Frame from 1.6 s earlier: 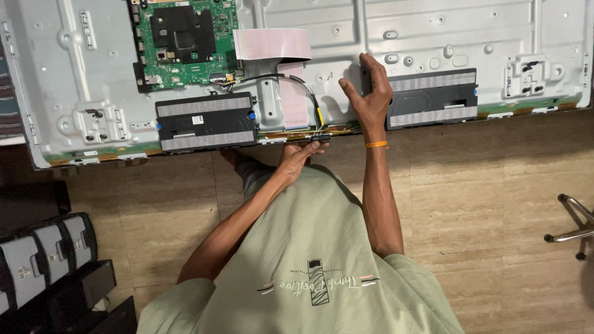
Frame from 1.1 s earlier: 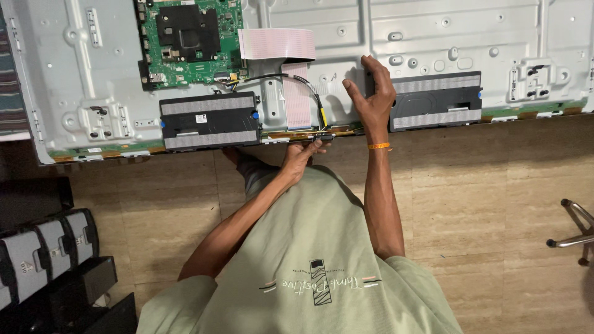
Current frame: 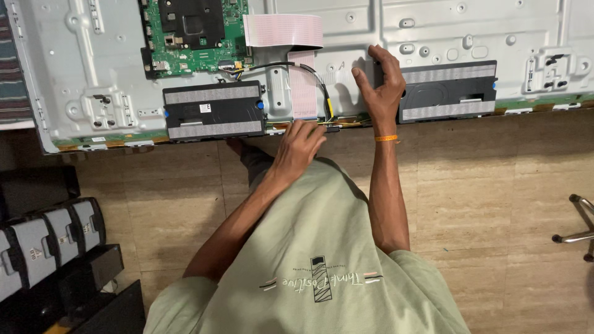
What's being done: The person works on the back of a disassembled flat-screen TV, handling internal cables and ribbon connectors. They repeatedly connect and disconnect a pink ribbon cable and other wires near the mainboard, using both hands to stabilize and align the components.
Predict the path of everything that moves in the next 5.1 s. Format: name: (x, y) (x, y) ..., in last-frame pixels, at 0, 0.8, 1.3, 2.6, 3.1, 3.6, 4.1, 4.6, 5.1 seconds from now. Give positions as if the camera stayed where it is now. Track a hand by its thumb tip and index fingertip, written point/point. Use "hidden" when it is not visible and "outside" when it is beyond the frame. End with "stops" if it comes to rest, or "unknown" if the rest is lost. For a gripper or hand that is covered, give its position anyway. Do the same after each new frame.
left hand: (323, 144)/(322, 132) (325, 136)/(325, 124) (325, 136)/(325, 124) (323, 136)/(322, 124) (324, 137)/(322, 123) (326, 138)/(325, 123) (323, 133)/(329, 121) (322, 134)/(330, 122) (330, 136)/(333, 120)
right hand: (353, 69)/(371, 49) (359, 66)/(372, 48) (358, 67)/(373, 47) (355, 69)/(374, 47) (357, 67)/(372, 47) (360, 67)/(372, 49) (360, 66)/(371, 49) (361, 65)/(370, 50) (364, 63)/(372, 49)

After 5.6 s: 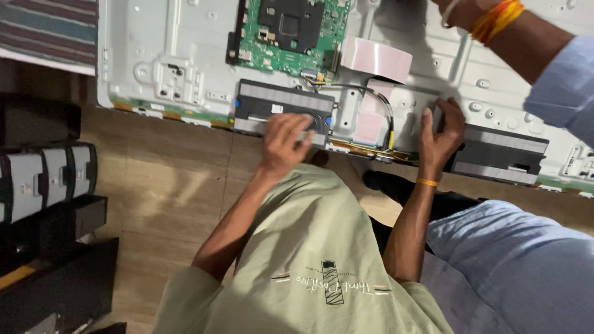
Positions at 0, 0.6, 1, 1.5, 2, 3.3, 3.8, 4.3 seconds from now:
left hand: (311, 130)/(307, 119) (151, 38)/(141, 27) (163, 30)/(152, 17) (168, 31)/(157, 20) (169, 31)/(158, 21) (154, 21)/(158, 18) (153, 24)/(158, 20) (159, 26)/(160, 25)

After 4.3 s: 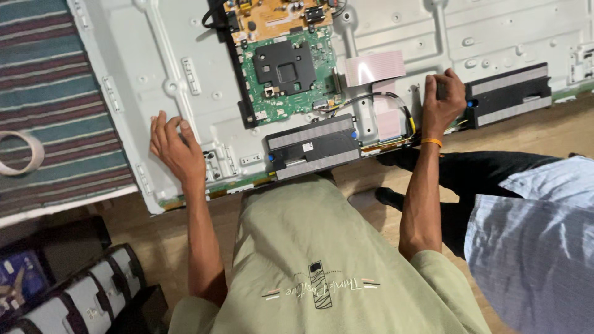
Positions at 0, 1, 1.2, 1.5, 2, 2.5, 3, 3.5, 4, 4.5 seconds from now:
left hand: (184, 123)/(180, 120) (188, 124)/(178, 122) (187, 123)/(177, 122) (188, 124)/(177, 122) (187, 124)/(177, 122) (190, 112)/(178, 111) (214, 22)/(202, 42) (212, 18)/(208, 30) (210, 21)/(203, 36) (210, 19)/(202, 36)
right hand: (431, 78)/(435, 78) (454, 82)/(440, 77) (474, 89)/(451, 72) (482, 92)/(456, 69) (470, 89)/(451, 68) (449, 75)/(446, 66) (442, 71)/(440, 66) stops

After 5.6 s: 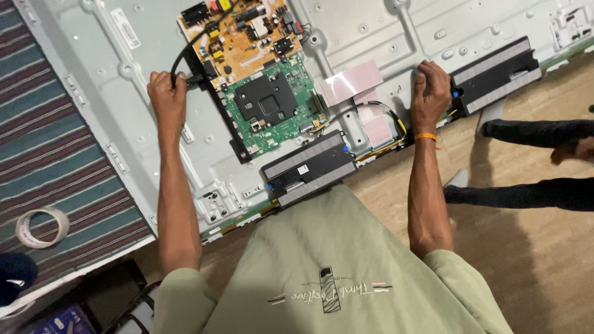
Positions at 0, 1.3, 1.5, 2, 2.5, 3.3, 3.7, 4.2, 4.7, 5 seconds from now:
black power cord: (175, 67) (178, 70) (178, 68) (180, 69) (179, 68) (179, 67) (180, 66) (187, 67) (189, 64) (192, 65)
left hand: (181, 74)/(175, 90) (188, 66)/(187, 81) (189, 66)/(190, 79) (194, 68)/(191, 81) (193, 69)/(191, 84) (190, 70)/(189, 85) (189, 69)/(189, 79) (193, 68)/(194, 81) (195, 68)/(195, 84) (195, 67)/(193, 74)
right hand: (420, 71)/(421, 65) (421, 65)/(421, 61) (422, 65)/(420, 62) (422, 65)/(421, 61) (421, 67)/(421, 62) (450, 73)/(429, 59) (441, 68)/(427, 58) (435, 72)/(427, 61) (429, 71)/(425, 60) (435, 68)/(426, 59)

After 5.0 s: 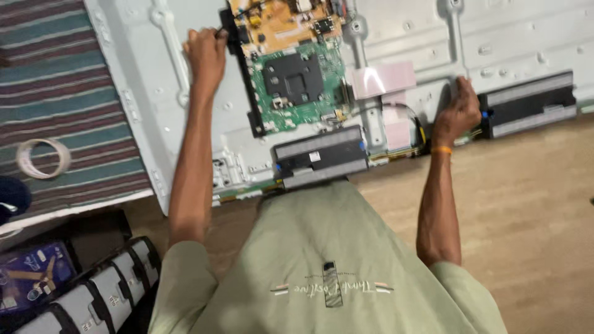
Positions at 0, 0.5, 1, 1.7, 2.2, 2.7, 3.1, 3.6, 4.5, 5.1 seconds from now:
black power cord: (223, 27) (219, 34) (231, 40) stops
left hand: (225, 30)/(222, 37) (219, 34)/(215, 40) (207, 50)/(204, 42) (200, 66)/(196, 55) unknown
right hand: (469, 84)/(461, 73) (477, 93)/(458, 77) (491, 95)/(459, 85) (435, 163)/(431, 155) (402, 162)/(414, 152) (403, 155)/(408, 151) (413, 157)/(417, 152) (420, 159)/(420, 150) (410, 162)/(421, 151) (410, 163)/(421, 151)

